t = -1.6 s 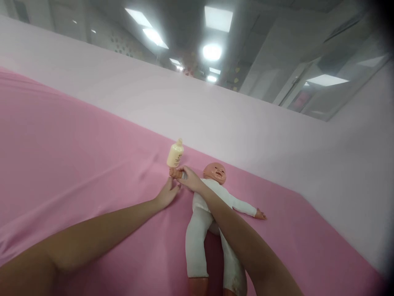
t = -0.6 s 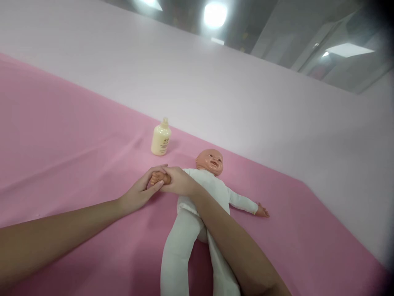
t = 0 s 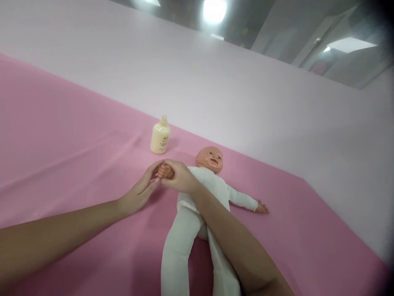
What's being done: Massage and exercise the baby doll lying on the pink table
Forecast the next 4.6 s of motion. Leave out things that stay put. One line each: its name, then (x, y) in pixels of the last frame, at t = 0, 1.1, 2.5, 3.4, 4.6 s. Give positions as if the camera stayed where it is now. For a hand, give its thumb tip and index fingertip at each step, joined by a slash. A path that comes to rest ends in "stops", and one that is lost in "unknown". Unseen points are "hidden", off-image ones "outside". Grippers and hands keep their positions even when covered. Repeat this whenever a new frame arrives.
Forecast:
left hand: (159, 178)/(163, 161) (158, 174)/(153, 154) unknown
right hand: (161, 179)/(162, 175) (157, 171)/(152, 169) (155, 178)/(156, 170) (155, 179)/(153, 171) (158, 171)/(157, 175)

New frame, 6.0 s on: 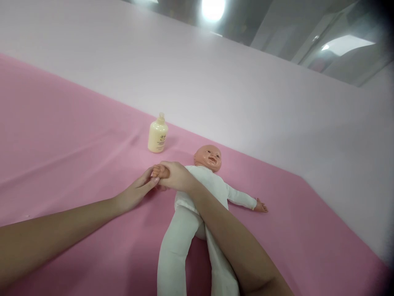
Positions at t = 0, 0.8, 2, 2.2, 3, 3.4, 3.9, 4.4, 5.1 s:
left hand: (160, 175)/(164, 174) (158, 172)/(162, 175) (153, 166)/(160, 166) (154, 168)/(162, 170) (154, 169)/(157, 161) (155, 173)/(162, 165) (156, 170)/(161, 167) (157, 171)/(162, 172) (158, 172)/(161, 178)
right hand: (157, 181)/(158, 177) (158, 161)/(157, 174) (152, 181)/(151, 163) (158, 178)/(155, 164) unknown

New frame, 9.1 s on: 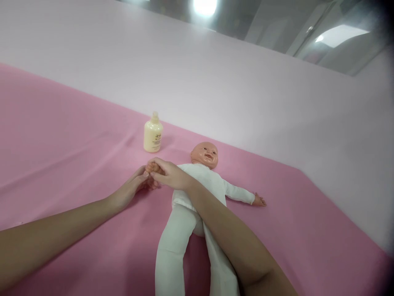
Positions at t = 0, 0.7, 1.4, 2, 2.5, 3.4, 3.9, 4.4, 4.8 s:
right hand: (150, 174)/(148, 171) (150, 173)/(148, 171) (151, 174)/(148, 172) (150, 175)/(148, 171) (151, 175)/(148, 171) (152, 173)/(148, 171) (152, 173)/(148, 170) (152, 173)/(147, 171) (149, 166)/(147, 173)

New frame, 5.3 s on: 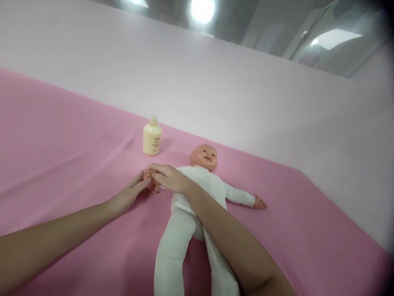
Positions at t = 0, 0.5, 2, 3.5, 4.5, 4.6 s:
left hand: (152, 176)/(158, 178) (155, 178)/(157, 177) (154, 177)/(157, 178) (150, 174)/(157, 174) (157, 180)/(162, 188) (155, 177)/(161, 188)
right hand: (152, 175)/(146, 179) (151, 178)/(146, 178) (152, 173)/(148, 178) (155, 183)/(142, 171) (155, 162)/(149, 162) (158, 162)/(151, 161)

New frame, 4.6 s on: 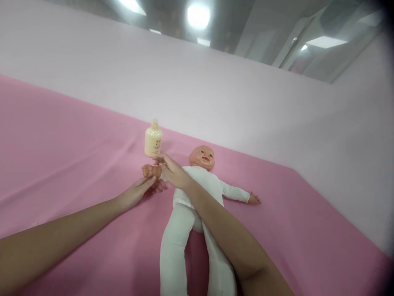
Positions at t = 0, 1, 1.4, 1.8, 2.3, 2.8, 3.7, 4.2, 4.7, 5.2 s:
baby doll in white outfit: (198, 200) (199, 211) (200, 211) (197, 206) stops
left hand: (158, 176)/(164, 186) (163, 187)/(164, 185) outside/(205, 251) outside outside/(207, 293) outside outside outside outside outside
right hand: (160, 162)/(155, 162) outside outside outside outside outside outside outside outside outside

